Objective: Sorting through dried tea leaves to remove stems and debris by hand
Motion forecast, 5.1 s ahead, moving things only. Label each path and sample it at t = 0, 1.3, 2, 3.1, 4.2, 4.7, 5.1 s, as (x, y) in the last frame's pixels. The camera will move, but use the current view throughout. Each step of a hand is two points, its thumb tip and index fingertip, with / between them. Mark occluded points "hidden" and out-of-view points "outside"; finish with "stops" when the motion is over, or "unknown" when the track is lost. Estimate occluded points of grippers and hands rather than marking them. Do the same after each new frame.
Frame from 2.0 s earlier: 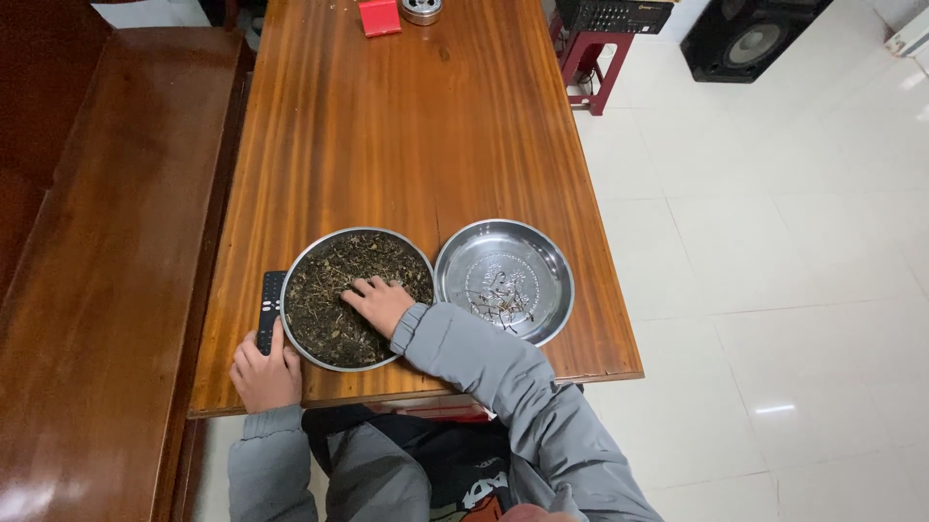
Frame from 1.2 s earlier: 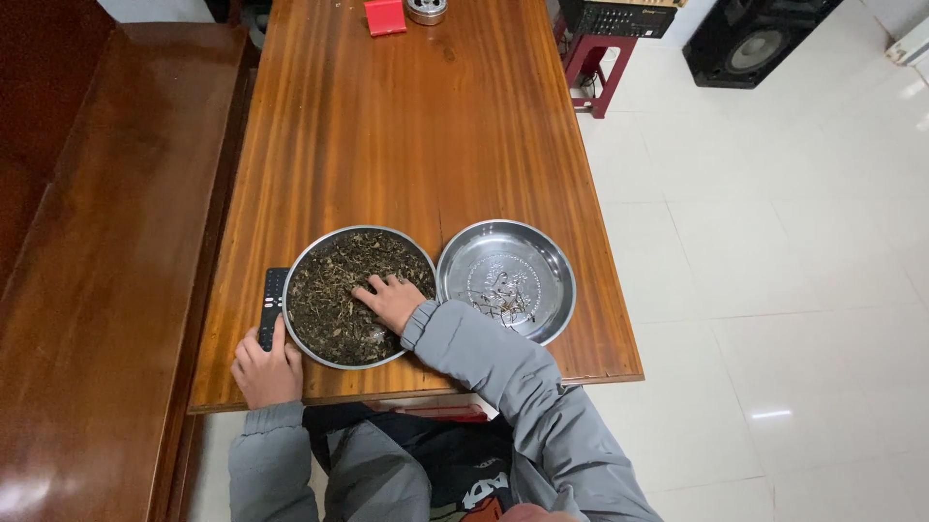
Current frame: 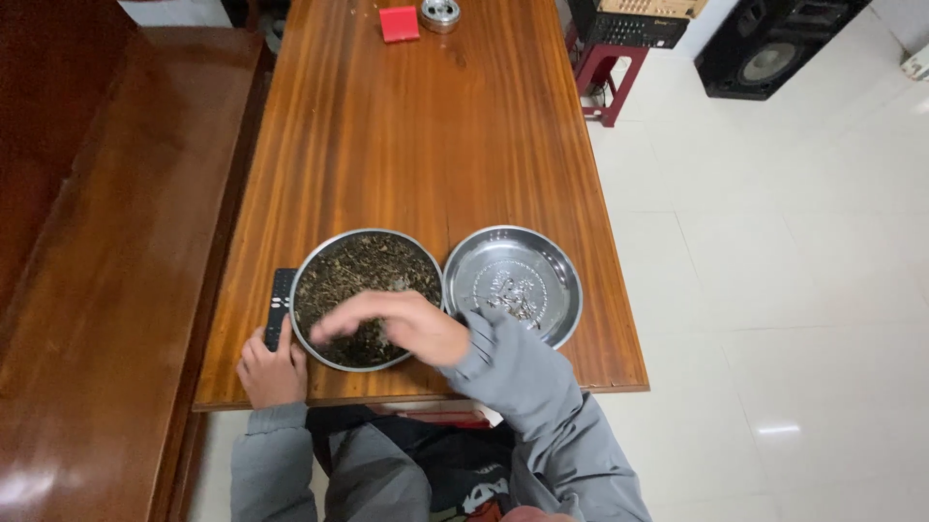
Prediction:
left hand: (293, 349)/(288, 317) (296, 346)/(291, 317) (298, 340)/(276, 313) (297, 345)/(275, 318) (296, 347)/(275, 319) (306, 327)/(300, 327) (376, 295)/(362, 294)
right hand: (379, 318)/(322, 327) (447, 483)/outside (447, 378)/(367, 488) (383, 334)/(369, 301) (395, 317)/(377, 288) (450, 320)/(450, 315) (458, 323)/(461, 320)

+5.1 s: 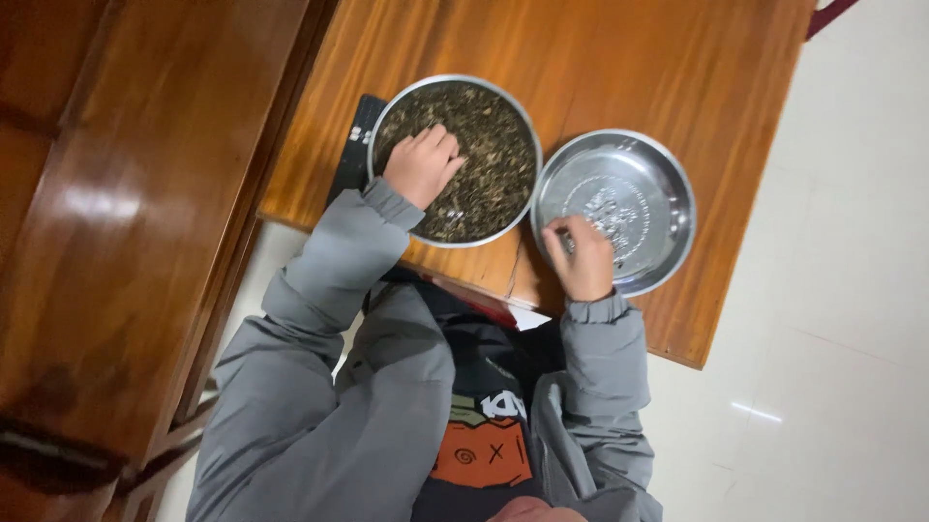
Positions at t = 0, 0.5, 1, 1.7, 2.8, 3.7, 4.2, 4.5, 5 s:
thin dried tea stem: hidden hidden hidden hidden hidden (534, 235) (583, 229) hidden hidden
left hand: (464, 161)/(450, 156) (453, 163)/(442, 158) (514, 229)/(514, 225) (448, 195)/(444, 166) (461, 178)/(444, 179) (531, 233)/(522, 233) (441, 176)/(434, 157) (448, 177)/(439, 170) (445, 173)/(438, 166)
right hand: (545, 230)/(549, 228) (537, 239)/(542, 235) (521, 225)/(523, 221) (591, 229)/(597, 223) (545, 239)/(551, 233) (533, 237)/(537, 235) (582, 233)/(590, 242) (562, 234)/(570, 239) (550, 239)/(557, 239)

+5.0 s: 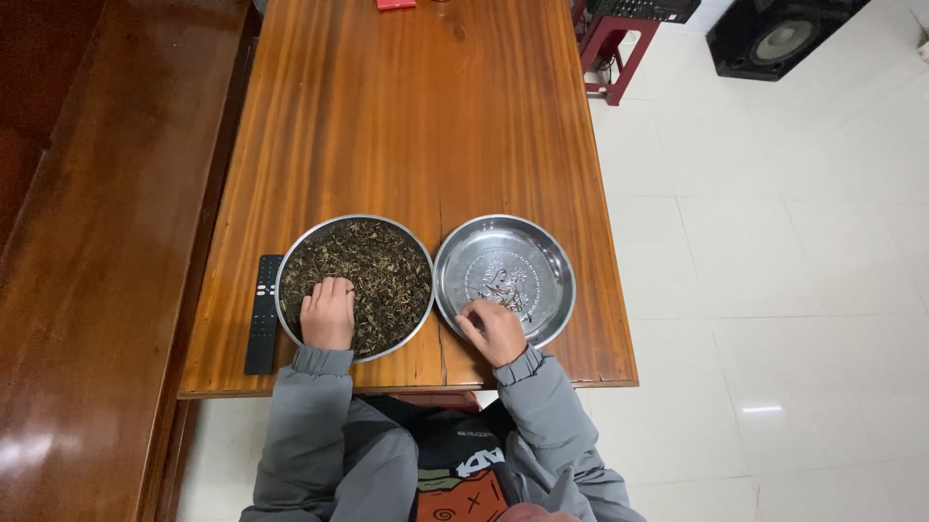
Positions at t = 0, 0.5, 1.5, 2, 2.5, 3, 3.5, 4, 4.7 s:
thin dried tea stem: hidden (354, 291) (372, 291) (439, 314) (434, 311) (443, 314) (498, 294) (489, 293) hidden
left hand: (354, 294)/(346, 291) (358, 297)/(352, 290) (376, 292)/(370, 290) (446, 313)/(445, 309) (439, 309)/(433, 310) (444, 311)/(437, 309) (348, 294)/(336, 292) (338, 309)/(329, 292) (342, 300)/(337, 294)
right hand: (458, 317)/(464, 315) (456, 320)/(463, 319) (448, 323)/(454, 318) (447, 313)/(432, 302) (438, 321)/(435, 305) (445, 319)/(445, 308) (497, 298)/(504, 291) (490, 299)/(494, 294) (483, 304)/(484, 300)

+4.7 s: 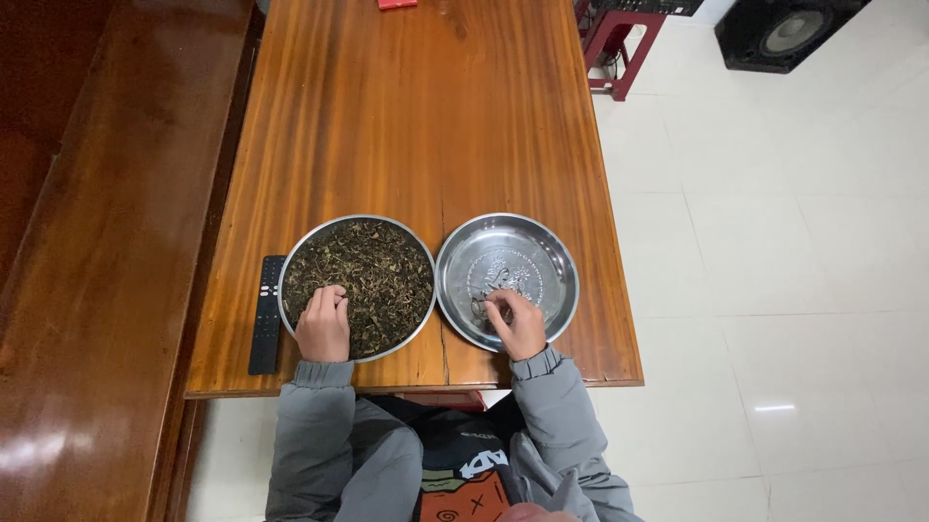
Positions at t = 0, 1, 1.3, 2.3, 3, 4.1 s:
left hand: (347, 301)/(342, 294) (372, 302)/(362, 293) (373, 295)/(363, 292) (366, 281)/(367, 278) (366, 285)/(352, 281) (357, 279)/(346, 272)

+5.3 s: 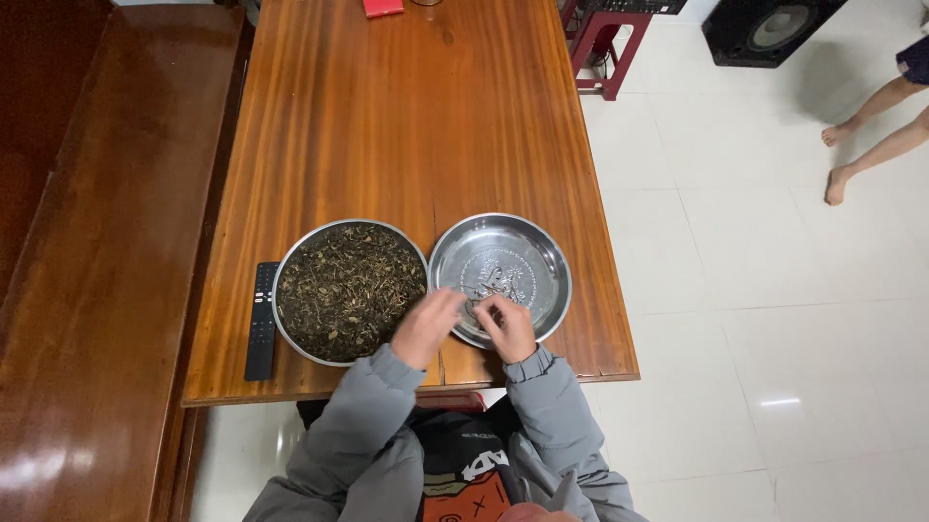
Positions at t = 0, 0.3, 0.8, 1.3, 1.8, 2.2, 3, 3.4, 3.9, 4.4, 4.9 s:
left hand: (463, 316)/(471, 298) (352, 300)/(329, 274) (352, 304)/(345, 299) (355, 306)/(351, 297) (354, 296)/(350, 290) (353, 300)/(357, 287) (349, 290)/(355, 280) (353, 299)/(349, 289) (359, 307)/(348, 302) (354, 302)/(344, 305) (351, 306)/(347, 296)
right hand: (475, 309)/(477, 311) (505, 292)/(504, 292) (488, 300)/(490, 298) (485, 305)/(486, 302) (484, 305)/(486, 301) (484, 305)/(486, 301) (483, 306)/(484, 301) (483, 309)/(485, 304) (484, 307)/(486, 303) (482, 309)/(485, 303) (478, 313)/(480, 307)

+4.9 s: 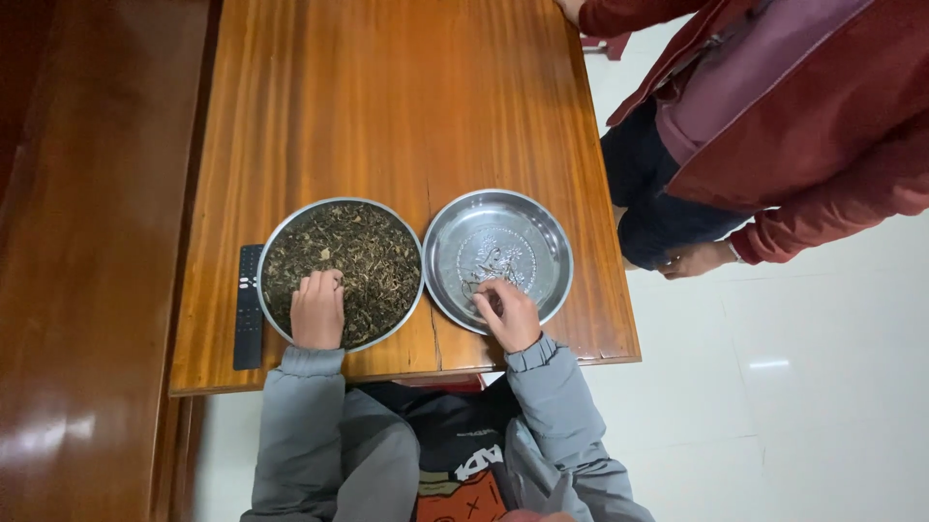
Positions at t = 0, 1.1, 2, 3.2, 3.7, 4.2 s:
thin dried tea stem: hidden hidden hidden (415, 296) (470, 277) hidden
left hand: (342, 288)/(338, 278) (342, 292)/(334, 289) (337, 284)/(332, 287) (412, 296)/(410, 295) (362, 285)/(353, 285) (340, 296)/(329, 283)
right hand: (475, 296)/(477, 290) (481, 277)/(484, 280) (481, 288)/(483, 276) (419, 295)/(421, 298) (471, 280)/(473, 284) (479, 288)/(480, 282)

